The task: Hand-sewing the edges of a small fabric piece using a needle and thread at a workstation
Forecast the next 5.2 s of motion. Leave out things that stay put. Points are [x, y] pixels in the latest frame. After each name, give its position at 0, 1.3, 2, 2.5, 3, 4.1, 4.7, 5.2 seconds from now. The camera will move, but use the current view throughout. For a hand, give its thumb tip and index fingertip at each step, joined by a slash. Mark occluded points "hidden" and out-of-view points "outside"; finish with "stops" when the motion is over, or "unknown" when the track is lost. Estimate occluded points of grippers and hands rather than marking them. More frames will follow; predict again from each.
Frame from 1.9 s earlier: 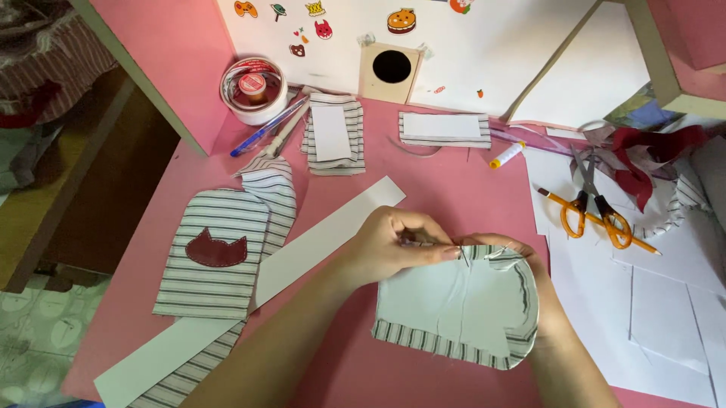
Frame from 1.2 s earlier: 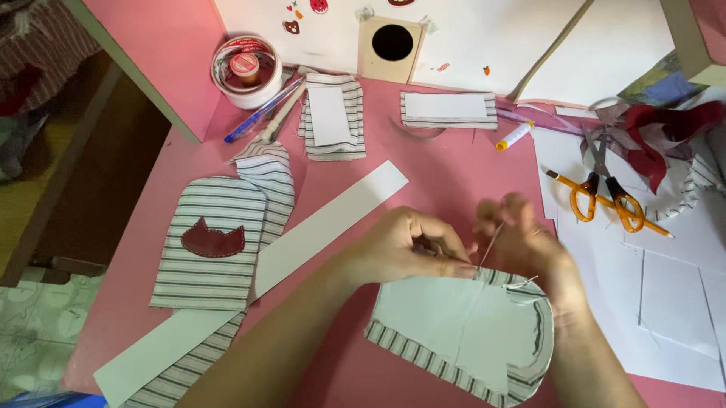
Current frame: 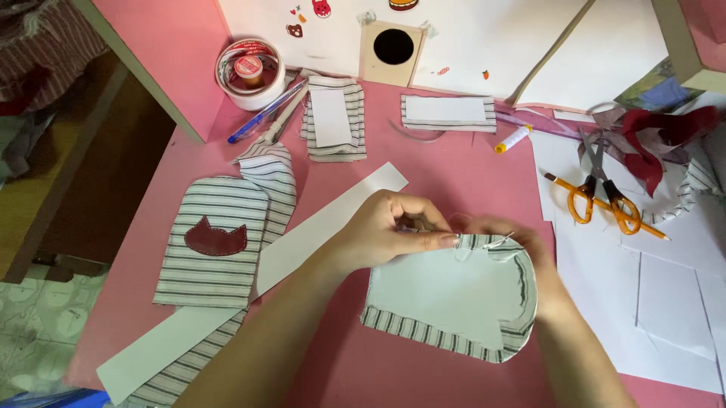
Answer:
striped fabric piece with white backing and folded edges: [451, 295] [438, 256] [439, 258] [439, 259] [444, 252] [448, 250] [444, 261] [442, 275]
sewing needle with white thread: hidden [512, 236] [512, 242] [511, 244] [527, 232] [526, 225] [511, 227] hidden
left hand: [450, 244]/[449, 237] [448, 211]/[448, 203] [454, 234]/[448, 219] [452, 234]/[449, 219] [415, 187]/[407, 204] [433, 202]/[435, 193] [440, 220]/[432, 221] [445, 217]/[444, 198]
right hand: [495, 232]/[498, 211] [470, 232]/[476, 225] [463, 239]/[469, 230] [466, 241]/[470, 228] [483, 229]/[487, 223] [485, 228]/[489, 226] [477, 238]/[482, 230] [468, 247]/[471, 237]

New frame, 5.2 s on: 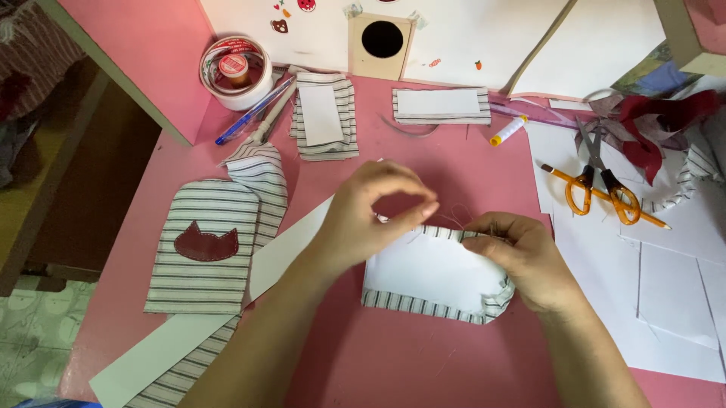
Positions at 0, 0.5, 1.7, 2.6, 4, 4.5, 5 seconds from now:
striped fabric piece with white backing and folded edges: [436, 272] [440, 271] [436, 281] [447, 281] [437, 287] [438, 288] [429, 279]
left hand: [436, 215]/[433, 195] [449, 222]/[439, 221] [446, 240]/[445, 235] [450, 242]/[454, 240] [441, 242]/[445, 240] [437, 243]/[441, 238] [429, 230]/[426, 227]
right hand: [462, 243]/[465, 233] [456, 238]/[459, 228] [468, 240]/[466, 224] [471, 234]/[473, 234] [459, 250]/[461, 246] [459, 243]/[457, 211] [450, 232]/[449, 224]

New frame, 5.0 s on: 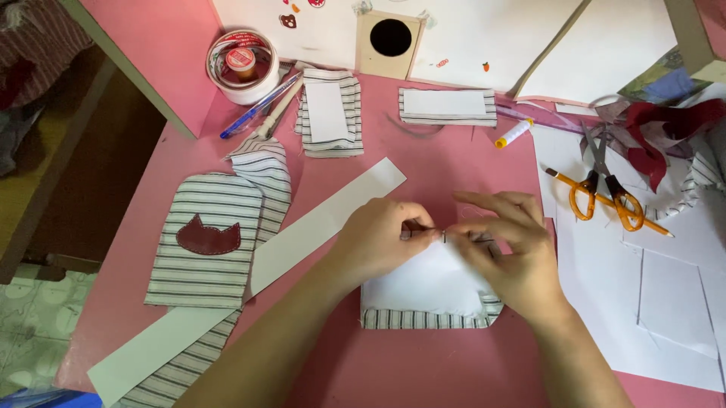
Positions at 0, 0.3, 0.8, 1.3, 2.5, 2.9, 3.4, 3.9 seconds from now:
striped fabric piece with white backing and folded edges: [431, 280] [433, 277] [436, 276] [431, 281] [429, 279] [428, 282] [428, 272] [430, 265]
sewing needle with white thread: hidden hidden [461, 225] hidden [498, 202] [450, 239] [543, 199] [476, 213]
right hand: [454, 234]/[453, 225] [451, 236]/[455, 217] [467, 226]/[470, 225] [447, 232]/[453, 226] [516, 203]/[517, 198] [450, 243]/[454, 228] [557, 190]/[552, 193] [487, 219]/[485, 213]

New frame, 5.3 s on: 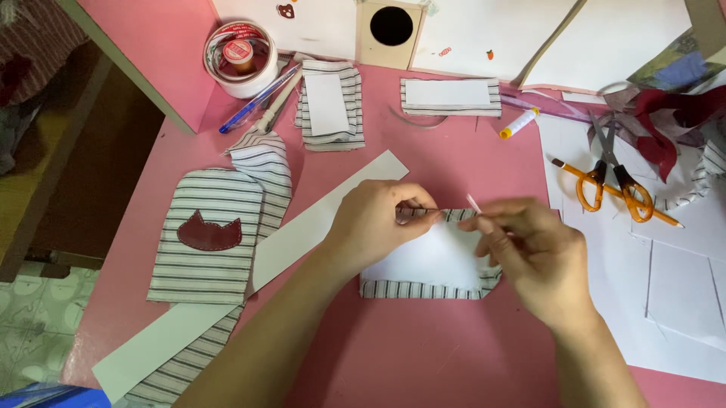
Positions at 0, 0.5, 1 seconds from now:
sewing needle with white thread: [474, 206] [454, 217] [456, 215]
right hand: [485, 225]/[486, 207] [467, 237]/[460, 239] [470, 234]/[462, 236]

